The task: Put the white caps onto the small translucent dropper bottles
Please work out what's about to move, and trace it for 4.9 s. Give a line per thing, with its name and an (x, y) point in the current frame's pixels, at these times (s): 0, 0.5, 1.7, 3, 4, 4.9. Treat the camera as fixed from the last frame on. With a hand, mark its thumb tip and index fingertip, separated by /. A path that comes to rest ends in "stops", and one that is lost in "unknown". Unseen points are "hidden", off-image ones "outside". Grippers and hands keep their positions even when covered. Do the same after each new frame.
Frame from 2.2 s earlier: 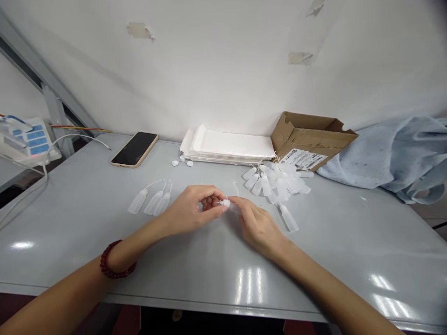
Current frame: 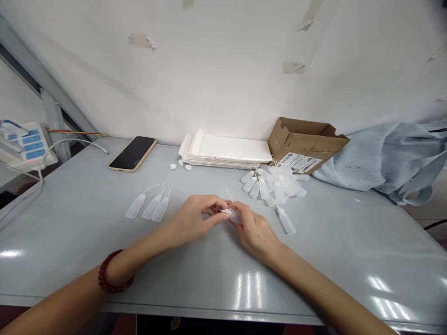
translucent dropper bottle: (235, 216) (237, 215) (234, 216) (237, 212) (266, 181) hidden
white cap: (188, 167) (188, 167) (188, 167) (188, 167) (188, 167) (184, 176)
left hand: (229, 215)/(232, 216) (230, 213)/(232, 214) (231, 213)/(231, 220) (229, 207)/(232, 208) (180, 172)/(188, 168) (185, 176)/(191, 177)
right hand: (231, 219)/(227, 207) (233, 218)/(229, 204) (231, 221)/(225, 205) (233, 217)/(229, 205) (267, 187)/(262, 171) (259, 190)/(260, 186)

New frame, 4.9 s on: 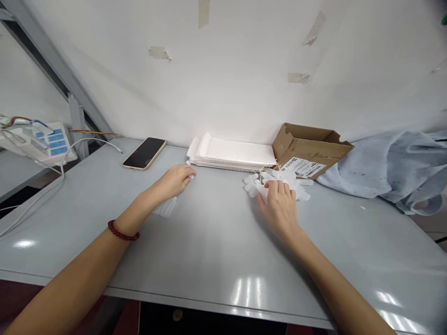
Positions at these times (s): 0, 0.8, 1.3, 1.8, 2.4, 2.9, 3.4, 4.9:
translucent dropper bottle: (169, 207) (170, 207) (189, 201) (252, 207) (244, 210) (240, 219) (243, 221) (245, 236)
white cap: (192, 176) (186, 167) (183, 165) (226, 202) (237, 206) (236, 212) (239, 215) (240, 226)
left hand: (192, 176)/(197, 178) (193, 169)/(191, 165) (195, 170)/(192, 166) (230, 207)/(229, 206) (238, 213)/(235, 210) (236, 217)/(235, 219) (236, 217)/(241, 221) (237, 232)/(242, 232)
right hand: (263, 192)/(264, 189) (165, 220)/(179, 197) (186, 213)/(190, 191) (253, 219)/(248, 198) (243, 214)/(239, 204) (236, 225)/(235, 214) (235, 222)/(232, 221) (244, 207)/(237, 243)

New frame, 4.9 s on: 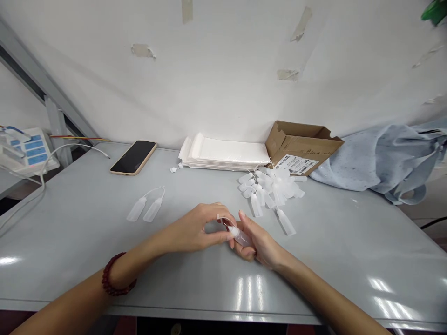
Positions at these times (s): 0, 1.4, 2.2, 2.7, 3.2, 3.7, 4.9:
translucent dropper bottle: (242, 238) (236, 222) (239, 223) (276, 193) (264, 198) stops
white cap: (234, 231) (229, 218) (230, 219) hidden hidden hidden hidden
translucent dropper bottle: (152, 209) (152, 209) (152, 209) (152, 209) (152, 209) (152, 209) (233, 204)
white cap: (173, 169) (173, 169) (173, 169) (173, 169) (174, 169) (172, 176) (200, 180)
left hand: (233, 235)/(238, 234) (229, 215)/(227, 224) (231, 221)/(230, 228) (189, 175)/(190, 177) (175, 169)/(173, 167) (176, 175)/(173, 176) (205, 181)/(202, 183)
right hand: (239, 209)/(234, 246) (231, 220)/(228, 230) (234, 218)/(236, 235) (268, 191)/(264, 180) (262, 195)/(257, 183) (195, 219)/(196, 210) (234, 218)/(227, 194)

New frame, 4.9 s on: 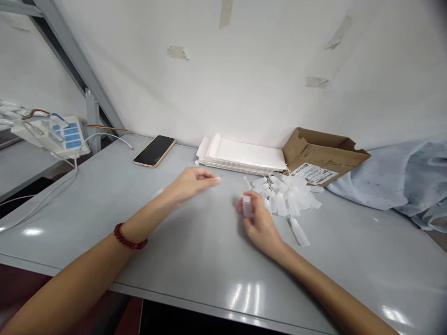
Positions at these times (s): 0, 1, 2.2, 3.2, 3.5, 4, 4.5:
translucent dropper bottle: (247, 206) (249, 215) (247, 219) (249, 222) (249, 217) (253, 221) (248, 216)
white cap: (218, 179) (246, 206) (244, 211) (247, 215) (243, 209) (248, 213) (243, 210)
left hand: (222, 180)/(217, 181) (246, 207)/(245, 209) (244, 211)/(239, 218) (247, 214)/(240, 222) (242, 207)/(234, 217) (244, 213)/(237, 218) (243, 207)/(234, 218)
right hand: (245, 220)/(240, 195) (246, 225)/(242, 201) (244, 228)/(242, 213) (242, 228)/(244, 212) (244, 221)/(241, 212) (249, 210)/(255, 228) (243, 217)/(243, 230)

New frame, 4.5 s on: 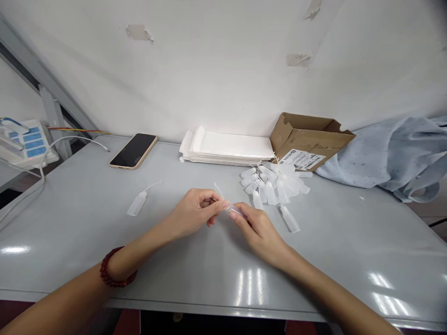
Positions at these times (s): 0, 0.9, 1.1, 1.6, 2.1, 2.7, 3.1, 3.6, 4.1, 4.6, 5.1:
translucent dropper bottle: (235, 211) (269, 184) (267, 186) hidden hidden hidden hidden hidden hidden hidden hidden
translucent dropper bottle: (137, 204) hidden hidden hidden (134, 204) (212, 209) (238, 205) (231, 207) (231, 213) (235, 221) (232, 220)
white cap: (182, 159) (183, 160) (183, 161) (176, 168) (160, 159) (191, 177) (216, 198) (221, 202) (224, 207) (224, 212) (223, 212)
left hand: (230, 202)/(222, 214) (188, 167)/(190, 163) (186, 169)/(190, 160) (179, 168)/(183, 168) (165, 159)/(165, 157) (198, 178)/(196, 175) (222, 198)/(221, 196) (226, 203)/(226, 201) (228, 207)/(228, 206) (230, 210)/(229, 210) (227, 207)/(225, 211)
right hand: (230, 212)/(232, 225) (262, 181)/(263, 183) (260, 181)/(264, 175) (181, 213)/(185, 204) (124, 218)/(146, 195) (214, 220)/(212, 196) (232, 208)/(233, 193) (231, 210)/(227, 203) (225, 214)/(227, 206) (231, 209)/(234, 213) (228, 206)/(234, 215)

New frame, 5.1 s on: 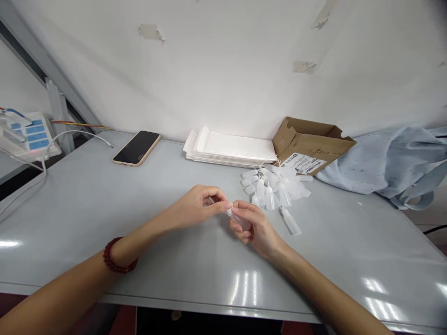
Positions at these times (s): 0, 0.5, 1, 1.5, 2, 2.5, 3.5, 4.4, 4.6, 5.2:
translucent dropper bottle: (237, 219) (239, 224) (233, 209) (244, 221) (237, 209) (243, 217) (241, 211) stops
white cap: (229, 211) (231, 216) (228, 205) (236, 216) (230, 206) (233, 213) (234, 206) stops
left hand: (230, 207)/(228, 210) (233, 217)/(232, 223) (230, 203)/(223, 214) (236, 217)/(233, 226) (231, 204)/(225, 216) (231, 214)/(228, 222) (222, 187)/(220, 197) (226, 193)/(227, 202) (228, 194)/(229, 204) (227, 196)/(227, 206)
right hand: (231, 206)/(237, 215) (234, 196)/(234, 227) (231, 212)/(226, 211) (235, 204)/(237, 228) (234, 210)/(232, 220) (236, 201)/(237, 224) (237, 210)/(232, 216) (239, 209)/(231, 215) (238, 209)/(231, 216) (238, 209)/(234, 223)

